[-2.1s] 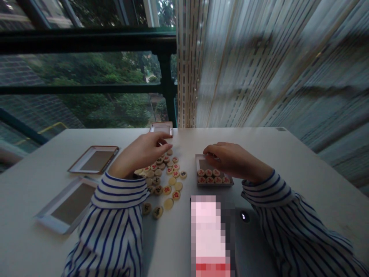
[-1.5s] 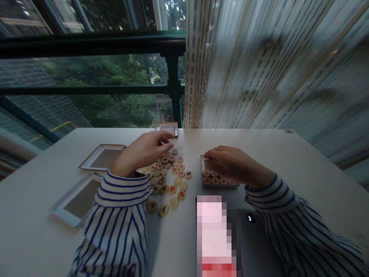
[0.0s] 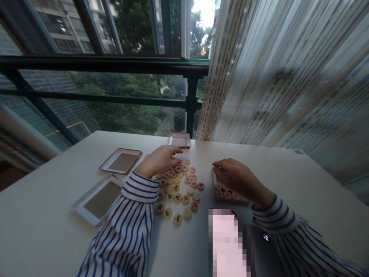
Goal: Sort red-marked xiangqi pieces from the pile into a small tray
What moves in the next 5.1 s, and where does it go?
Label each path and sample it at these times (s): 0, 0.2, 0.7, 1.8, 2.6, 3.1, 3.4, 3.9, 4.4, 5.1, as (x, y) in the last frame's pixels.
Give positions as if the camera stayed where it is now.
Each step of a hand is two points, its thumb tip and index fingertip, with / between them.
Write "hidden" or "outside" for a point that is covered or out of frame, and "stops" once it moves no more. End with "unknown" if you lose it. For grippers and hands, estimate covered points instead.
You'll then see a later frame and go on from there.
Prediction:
round wooden xiangqi piece with red character: hidden hidden hidden hidden (190, 161) (198, 160) (205, 164) (214, 169) (223, 169) (226, 162)
left hand: (183, 160)/(183, 153) (180, 160)/(181, 153) (183, 169)/(184, 160) (185, 170)/(186, 166) (191, 163)/(190, 158) (198, 164)/(198, 157) (205, 168)/(206, 160) (216, 173)/(215, 167) (224, 173)/(224, 166) (228, 167)/(223, 158)
right hand: (216, 170)/(212, 167) (210, 170)/(207, 167) (197, 167)/(195, 166) (199, 166)/(197, 165) (207, 166)/(203, 164) (216, 168)/(211, 166) (220, 170)/(216, 170) (227, 165)/(226, 168) (228, 166)/(227, 168) (231, 161)/(230, 160)

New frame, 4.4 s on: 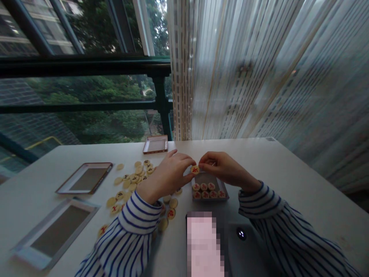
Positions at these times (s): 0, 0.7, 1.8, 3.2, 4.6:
round wooden xiangqi piece with red character: (195, 169) (197, 162) (196, 158) (195, 160) (203, 169)
left hand: (196, 174)/(197, 167) (198, 167)/(195, 158) (197, 162)/(195, 155) (195, 159)/(194, 157) (198, 167)/(201, 167)
right hand: (200, 166)/(199, 167) (200, 160)/(201, 159) (198, 160)/(200, 156) (198, 162)/(195, 157) (205, 173)/(202, 168)

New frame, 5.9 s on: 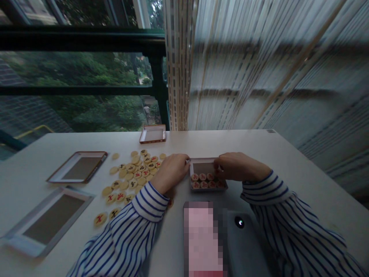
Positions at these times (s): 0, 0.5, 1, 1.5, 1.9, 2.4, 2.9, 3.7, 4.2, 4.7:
left hand: (189, 163)/(189, 161) (189, 164)/(190, 161) (188, 164)/(189, 161) (188, 164)/(190, 161) (188, 164)/(189, 161) (188, 164)/(189, 162) (188, 164)/(189, 161) (169, 144)/(170, 140) (156, 144)/(158, 142) (144, 147)/(147, 142)
right hand: (220, 174)/(218, 173) (219, 174)/(218, 174) (219, 175)/(218, 173) (220, 176)/(217, 174) (221, 176)/(217, 175) (223, 176)/(217, 176) (220, 176)/(217, 174) (213, 149)/(214, 152) (208, 152)/(209, 155) (198, 158)/(197, 159)

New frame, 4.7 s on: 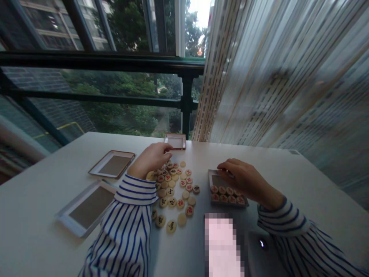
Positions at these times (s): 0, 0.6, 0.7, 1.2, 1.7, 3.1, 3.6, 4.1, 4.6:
round wooden xiangqi piece with red character: hidden (181, 164) (181, 164) (177, 164) (177, 164) (181, 157) (194, 157) (209, 158) (218, 162)
left hand: (171, 153)/(172, 149) (165, 157)/(166, 149) (165, 156)/(166, 149) (165, 156)/(166, 148) (166, 155)/(167, 149) (167, 151)/(169, 146) (181, 149)/(183, 146) (195, 152)/(197, 149) (212, 158)/(212, 155)
right hand: (221, 171)/(218, 171) (184, 163)/(183, 160) (182, 163)/(181, 159) (176, 166)/(176, 162) (176, 165)/(176, 164) (182, 160)/(183, 156) (195, 160)/(195, 155) (209, 162)/(210, 158) (219, 167)/(219, 162)

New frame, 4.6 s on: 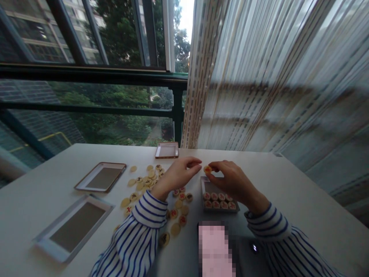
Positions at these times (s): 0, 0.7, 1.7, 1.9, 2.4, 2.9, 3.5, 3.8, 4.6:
round wooden xiangqi piece with red character: (208, 169) (211, 173) (211, 173) (210, 174) (210, 174) (213, 175) (219, 176) (223, 179) (227, 184)
left hand: (202, 166)/(203, 163) (209, 173)/(211, 172) (210, 173)/(211, 170) (209, 173)/(211, 170) (210, 173)/(211, 171) (212, 174)/(212, 173) (209, 177)/(210, 173) (208, 177)/(209, 175) (206, 180)/(206, 179)
right hand: (209, 173)/(209, 169) (211, 179)/(211, 175) (212, 178)/(211, 173) (212, 178)/(212, 174) (213, 180)/(211, 173) (215, 180)/(212, 173) (221, 180)/(219, 176) (224, 181)/(224, 179) (227, 185)/(227, 186)

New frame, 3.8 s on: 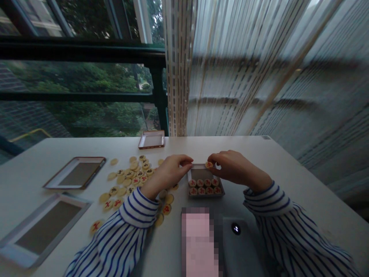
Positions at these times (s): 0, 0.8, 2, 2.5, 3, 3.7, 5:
round wooden xiangqi piece with red character: (209, 165) (214, 169) (213, 173) stops
left hand: (192, 165)/(194, 162) (190, 167)/(192, 166) (190, 168)/(192, 167) (190, 168)/(191, 166) (190, 167)/(191, 166) (190, 167)/(191, 166) (181, 157)/(183, 154)
right hand: (210, 167)/(210, 165) (214, 171)/(214, 171) (212, 173)/(214, 173) (214, 174)/(213, 176) (216, 175)/(213, 176) (216, 181)/(212, 182) (209, 164)/(208, 166)

